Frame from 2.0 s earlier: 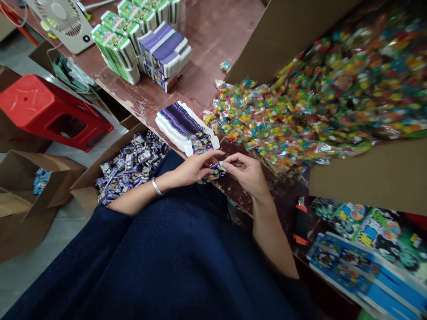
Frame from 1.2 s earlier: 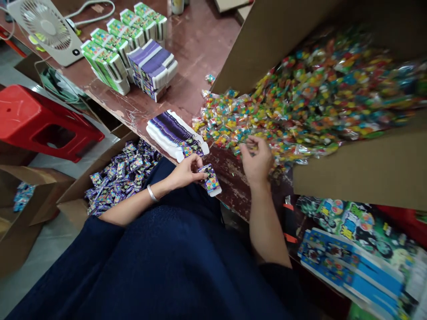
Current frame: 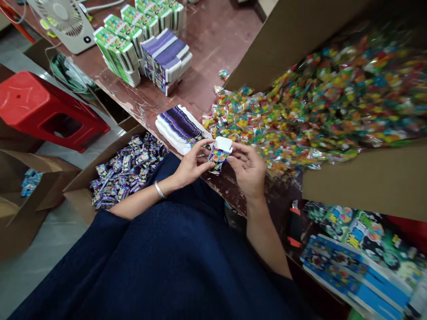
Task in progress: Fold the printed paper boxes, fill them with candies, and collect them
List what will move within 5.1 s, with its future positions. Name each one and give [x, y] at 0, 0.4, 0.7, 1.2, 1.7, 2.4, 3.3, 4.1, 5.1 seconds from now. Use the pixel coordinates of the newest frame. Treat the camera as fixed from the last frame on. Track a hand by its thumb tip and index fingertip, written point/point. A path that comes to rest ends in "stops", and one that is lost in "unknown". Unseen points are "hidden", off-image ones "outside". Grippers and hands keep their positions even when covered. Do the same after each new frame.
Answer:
purple printed paper box: [218, 157] [216, 168] [214, 168] [213, 168] hidden hidden hidden hidden hidden
purple printed paper box: [199, 140] [199, 140] [199, 140] [199, 140] [199, 140] [209, 152] [212, 172] stops
left hand: [217, 165]/[215, 144] [220, 168]/[213, 154] [216, 168]/[213, 154] [214, 168]/[219, 157] [139, 168]/[139, 164] [201, 156]/[201, 149] [220, 175]/[221, 171] [218, 171]/[218, 159] [215, 171]/[220, 155]
right hand: [225, 157]/[227, 145] [226, 157]/[232, 157] [222, 158]/[226, 159] [224, 159]/[220, 164] [220, 154]/[220, 149] [227, 151]/[226, 153] [223, 170]/[231, 168] [224, 162]/[223, 161] [222, 161]/[221, 163]

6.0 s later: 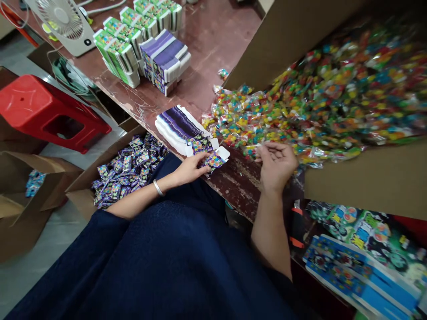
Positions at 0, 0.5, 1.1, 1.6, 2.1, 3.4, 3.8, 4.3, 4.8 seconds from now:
purple printed paper box: [202, 144] [202, 144] [202, 144] [202, 144] [202, 144] [209, 167] [210, 165] [210, 167] [208, 173]
left hand: [209, 169]/[212, 160] [217, 169]/[215, 149] [219, 172]/[212, 155] [214, 173]/[218, 153] unknown
right hand: [255, 145]/[262, 146] [225, 155]/[227, 150] [225, 157]/[230, 156] [223, 155]/[225, 159] [219, 153]/[219, 149] [212, 176]/[216, 162] [214, 167]/[218, 163] [215, 161]/[221, 149] [216, 163]/[216, 162]

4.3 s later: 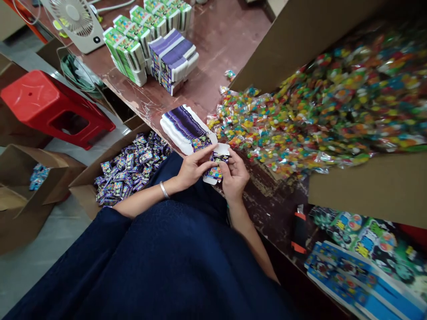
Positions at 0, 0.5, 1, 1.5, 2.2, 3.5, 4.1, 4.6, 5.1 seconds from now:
purple printed paper box: [216, 168] [213, 173] [212, 171] [212, 174] [215, 158] [222, 159] [219, 168] [219, 167] hidden
left hand: [216, 165]/[216, 146] [217, 169]/[217, 161] [217, 170]/[211, 158] [217, 170]/[219, 161] [211, 171]/[215, 156] [220, 166]/[219, 144] [223, 170]/[215, 155] [219, 170]/[222, 151] [163, 168]/[170, 166]
right hand: [220, 162]/[226, 150] [221, 164]/[221, 164] [220, 161]/[223, 162] [219, 166]/[219, 166] [251, 156]/[259, 155] [226, 160]/[234, 149] [228, 157]/[232, 159] [228, 156]/[228, 159] [222, 154]/[221, 153]

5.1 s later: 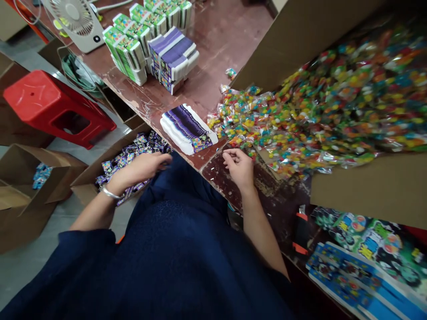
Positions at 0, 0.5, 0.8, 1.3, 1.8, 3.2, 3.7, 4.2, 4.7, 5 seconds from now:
purple printed paper box: [202, 142] [199, 143] [201, 144] [219, 158] [216, 169] [218, 173] [218, 172] [214, 174] [210, 156] [221, 161]
wrapped orange candy: hidden hidden hidden hidden hidden hidden hidden [236, 141] [241, 144] [231, 154]
left hand: [163, 167]/[170, 165] [190, 151]/[198, 136] [192, 150]/[196, 136] [214, 163]/[208, 162] [218, 176]/[228, 170] [221, 171]/[215, 156] [218, 171]/[223, 155] [213, 171]/[207, 161] [207, 166]/[210, 154] [216, 166]/[219, 162]
right hand: [223, 153]/[222, 152] [214, 143]/[212, 139] [212, 146]/[213, 141] [231, 153]/[238, 155] [221, 175]/[225, 164] [228, 161]/[232, 163] [228, 159]/[229, 163] [238, 147]/[239, 142] [243, 145]/[242, 140] [237, 153]/[243, 152]

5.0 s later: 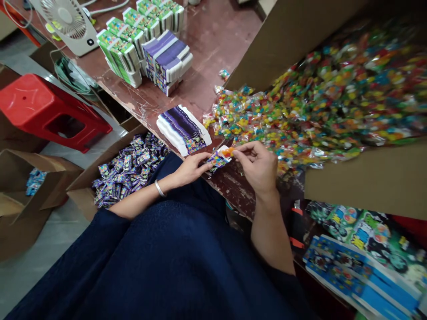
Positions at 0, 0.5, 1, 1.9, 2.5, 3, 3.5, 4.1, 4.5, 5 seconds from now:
purple printed paper box: [218, 160] [220, 157] [217, 166] [179, 168] hidden hidden hidden hidden hidden hidden
purple printed paper box: [195, 142] [195, 142] [195, 142] [195, 142] [198, 143] [214, 161] [211, 165] [218, 162] [211, 172] [215, 171]
left hand: [213, 165]/[216, 161] [219, 165]/[217, 146] [221, 169]/[214, 153] [178, 170]/[186, 166] [186, 149]/[192, 130] [211, 169]/[206, 166] [215, 170]/[223, 166] [220, 164]/[216, 148] [218, 171]/[217, 162] [216, 171]/[215, 156]
right hand: [233, 151]/[238, 150] [226, 156]/[228, 150] [226, 156]/[231, 155] [216, 157]/[213, 151] [213, 144]/[212, 140] [228, 153]/[231, 154] [215, 171]/[218, 160] [223, 160]/[229, 156] [220, 162]/[225, 162] [221, 160]/[225, 161]

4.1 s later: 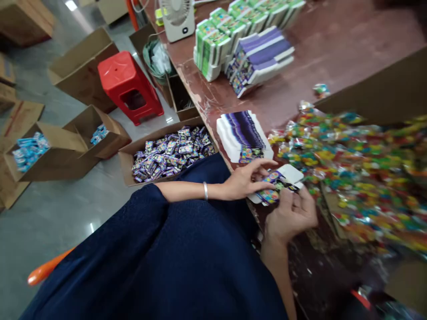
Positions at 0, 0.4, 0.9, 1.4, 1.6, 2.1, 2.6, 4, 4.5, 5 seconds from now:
purple printed paper box: [275, 187] [261, 194] [269, 195] [267, 197] [271, 201] [268, 177] [264, 176] [275, 192] [275, 191] [263, 192]
left hand: [276, 189]/[277, 170] [271, 196]/[273, 186] [269, 195]/[274, 178] [269, 195]/[277, 188] [269, 196]/[263, 184] [256, 184]/[260, 176] [251, 182]/[257, 175] [279, 196]/[277, 180] [270, 194]/[278, 178] [260, 191]/[271, 185]
right hand: [282, 188]/[290, 185] [278, 188]/[281, 190] [281, 187]/[284, 189] [279, 193]/[278, 193] [296, 184]/[295, 182] [307, 185]/[306, 179] [293, 196]/[292, 183] [287, 188]/[287, 188] [283, 184]/[285, 187] [279, 190]/[276, 186]

